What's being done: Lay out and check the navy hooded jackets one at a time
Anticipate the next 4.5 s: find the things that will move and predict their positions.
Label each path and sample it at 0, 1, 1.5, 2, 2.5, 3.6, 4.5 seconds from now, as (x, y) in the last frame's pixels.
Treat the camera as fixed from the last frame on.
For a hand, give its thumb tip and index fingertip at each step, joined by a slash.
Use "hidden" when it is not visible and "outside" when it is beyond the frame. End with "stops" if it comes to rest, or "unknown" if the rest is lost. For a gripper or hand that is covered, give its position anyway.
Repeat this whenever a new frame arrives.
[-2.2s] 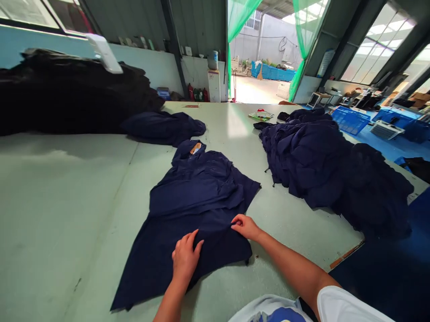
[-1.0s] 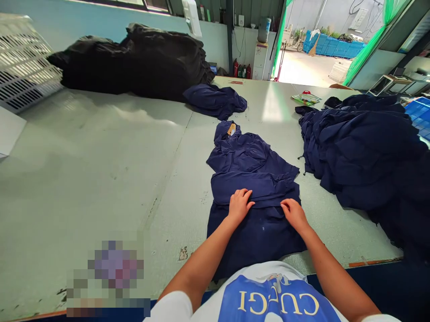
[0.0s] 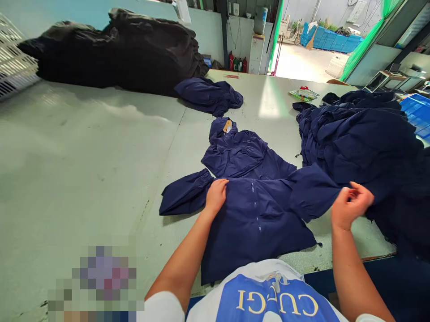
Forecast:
navy hooded jacket: (257, 219) (254, 230) (249, 240) (252, 231) (243, 203) (258, 225) (252, 230)
left hand: (224, 187)/(229, 182) (239, 213)/(241, 211) (229, 227)/(225, 229) (211, 238)/(204, 244) (231, 233)/(228, 212) (242, 220)/(241, 204) (250, 199)/(253, 194)
right hand: (341, 186)/(343, 182) (266, 214)/(266, 211) (280, 213)/(277, 212) (284, 212)/(274, 208) (266, 228)/(265, 209) (268, 217)/(268, 210) (253, 195)/(254, 196)

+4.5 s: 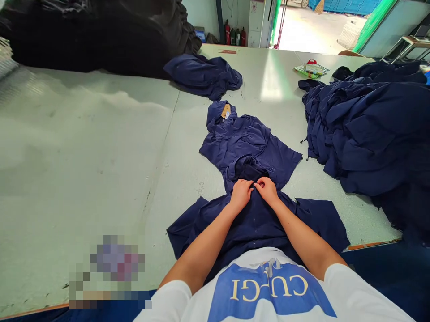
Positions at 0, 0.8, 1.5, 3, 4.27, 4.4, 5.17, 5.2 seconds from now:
navy hooded jacket: (254, 219) (248, 217) (250, 220) (249, 206) (252, 207) (252, 211) (253, 207) (253, 207)
left hand: (252, 189)/(255, 183) (233, 188)/(235, 189) (234, 192)/(234, 182) (233, 193)/(228, 180) (197, 175)/(190, 173) (189, 171)/(187, 170) (225, 211)/(224, 203) (221, 207)/(218, 198)
right hand: (255, 184)/(256, 186) (255, 225)/(253, 222) (265, 207)/(262, 197) (265, 192)/(264, 180) (343, 192)/(341, 198) (324, 191)/(322, 193) (295, 200)/(291, 195) (294, 200)/(293, 193)

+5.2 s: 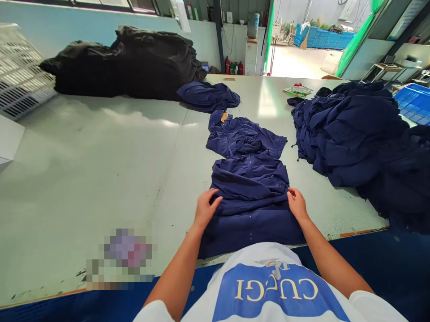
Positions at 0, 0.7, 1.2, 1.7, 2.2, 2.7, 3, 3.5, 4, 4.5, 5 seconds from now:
navy hooded jacket: (250, 199) (267, 191) outside (400, 170) (399, 170) hidden hidden hidden hidden hidden hidden
navy hooded jacket: (243, 139) (243, 139) (243, 139) (243, 139) (243, 139) (246, 143) (250, 153) (253, 193) (252, 195) (243, 197) (244, 202)
right hand: (286, 191)/(285, 187) (307, 188)/(303, 185) unknown

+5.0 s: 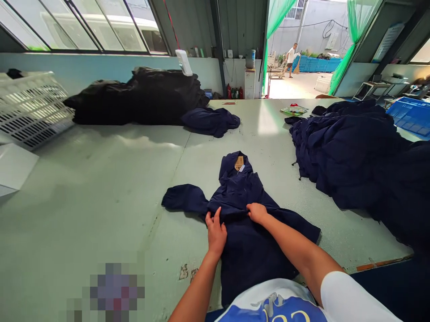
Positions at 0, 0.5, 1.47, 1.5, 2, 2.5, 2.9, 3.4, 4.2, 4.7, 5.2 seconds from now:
navy hooded jacket: (247, 228) (251, 218) (247, 210) (248, 209) (247, 209) (248, 212) (248, 208) (247, 206) (248, 210) (247, 203) (245, 202)
left hand: (221, 223)/(219, 208) (215, 208)/(214, 197) (244, 198)/(240, 188) (244, 196)/(240, 188) (246, 191)/(241, 187) (243, 191)/(242, 189) (239, 183)/(241, 185) (228, 187)/(231, 187) (233, 184)/(235, 180) (251, 220)/(242, 199) (253, 226)/(243, 201)
right hand: (248, 213)/(247, 208) (290, 199)/(287, 195) (258, 193)/(255, 189) (258, 191)/(256, 188) (246, 187)/(245, 187) (242, 188)/(242, 189) (246, 193)/(248, 197) (248, 197)/(245, 198) (250, 189)/(249, 190) (254, 223)/(253, 215) (254, 223)/(251, 219)

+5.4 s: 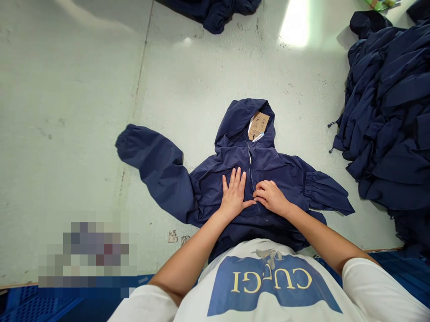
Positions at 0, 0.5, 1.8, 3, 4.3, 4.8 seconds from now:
navy hooded jacket: (251, 188) (250, 188) (261, 183) (253, 199) (259, 197) outside
left hand: (254, 200)/(245, 172) (254, 200)/(246, 172) (223, 229)/(223, 211) (175, 165)/(161, 156) (246, 199)/(238, 190) unknown
right hand: (255, 199)/(253, 197) (253, 198)/(252, 199) (286, 219)/(285, 203) (345, 177)/(329, 172) (290, 193)/(290, 185) outside

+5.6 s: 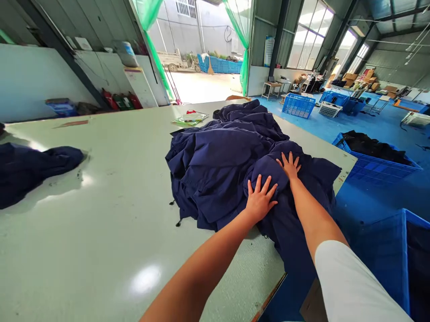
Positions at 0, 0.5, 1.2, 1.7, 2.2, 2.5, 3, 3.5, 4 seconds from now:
navy hooded jacket: (32, 170) (32, 170) (32, 170) (32, 170) (16, 192) (27, 270) outside outside outside
left hand: (278, 204)/(279, 186) (223, 250)/(224, 227) outside outside outside outside outside outside outside
right hand: (276, 160)/(282, 153) (258, 156)/(266, 143) outside/(25, 292) outside outside/(7, 254) outside outside/(84, 305) (142, 279)/(149, 267) outside

